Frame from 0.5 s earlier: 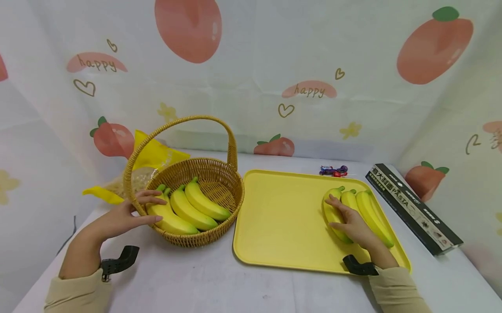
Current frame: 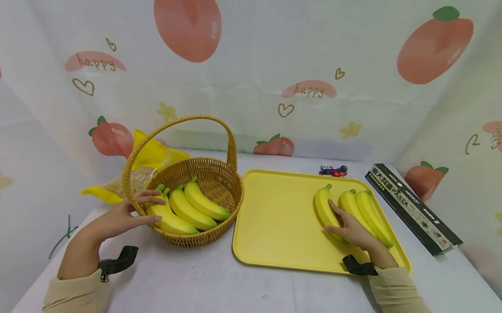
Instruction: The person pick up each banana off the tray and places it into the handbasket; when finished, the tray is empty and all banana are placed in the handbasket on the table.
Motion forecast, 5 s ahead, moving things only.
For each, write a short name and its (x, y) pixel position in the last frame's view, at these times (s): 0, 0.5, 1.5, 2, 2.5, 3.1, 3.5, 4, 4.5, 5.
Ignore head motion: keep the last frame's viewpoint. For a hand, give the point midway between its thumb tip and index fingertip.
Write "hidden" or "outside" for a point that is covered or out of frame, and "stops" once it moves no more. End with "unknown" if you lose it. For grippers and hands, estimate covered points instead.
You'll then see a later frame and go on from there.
yellow banana: (327, 215) (323, 209) (263, 199) (234, 194) (206, 189) (186, 201) (183, 210) stops
right hand: (326, 214) (321, 211) (266, 204) (236, 199) (206, 192) (181, 201) (179, 204) (196, 197) (242, 197) (294, 201)

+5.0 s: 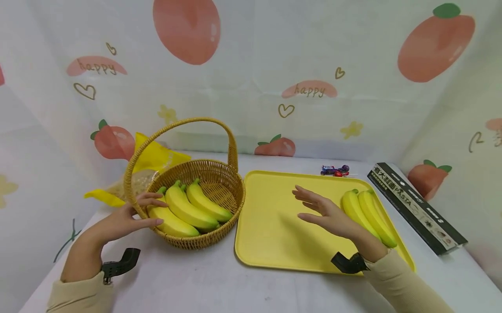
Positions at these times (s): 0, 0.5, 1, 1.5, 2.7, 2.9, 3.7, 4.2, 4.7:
yellow banana: (355, 215) (355, 215) (355, 215) (352, 218) (338, 214) (327, 210) (273, 198) (233, 195) (205, 193)
right hand: (295, 201) (333, 205) (358, 202) (353, 209) (338, 215) (329, 213) (277, 204) (239, 202) (203, 194)

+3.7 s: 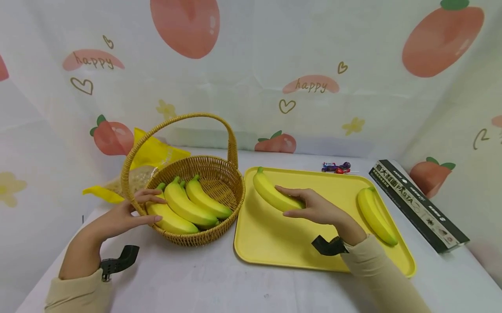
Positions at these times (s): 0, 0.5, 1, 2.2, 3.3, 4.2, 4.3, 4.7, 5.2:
yellow banana: (273, 197) (232, 193) (204, 191) (201, 198) stops
right hand: (277, 202) (238, 199) (202, 192) (205, 192) (262, 201) (334, 196) (342, 195) (373, 200) (384, 206)

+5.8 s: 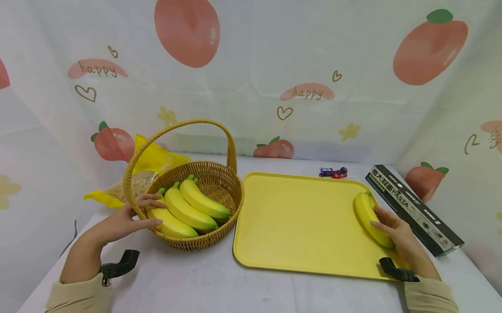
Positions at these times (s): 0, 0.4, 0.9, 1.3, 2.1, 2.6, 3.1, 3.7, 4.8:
yellow banana: (369, 219) (369, 220) (367, 220) (363, 219) (338, 217) (301, 203) (276, 196) (245, 190) hidden
right hand: (373, 213) (371, 216) (368, 215) (363, 214) (340, 211) (306, 202) (280, 198) (249, 193) unknown

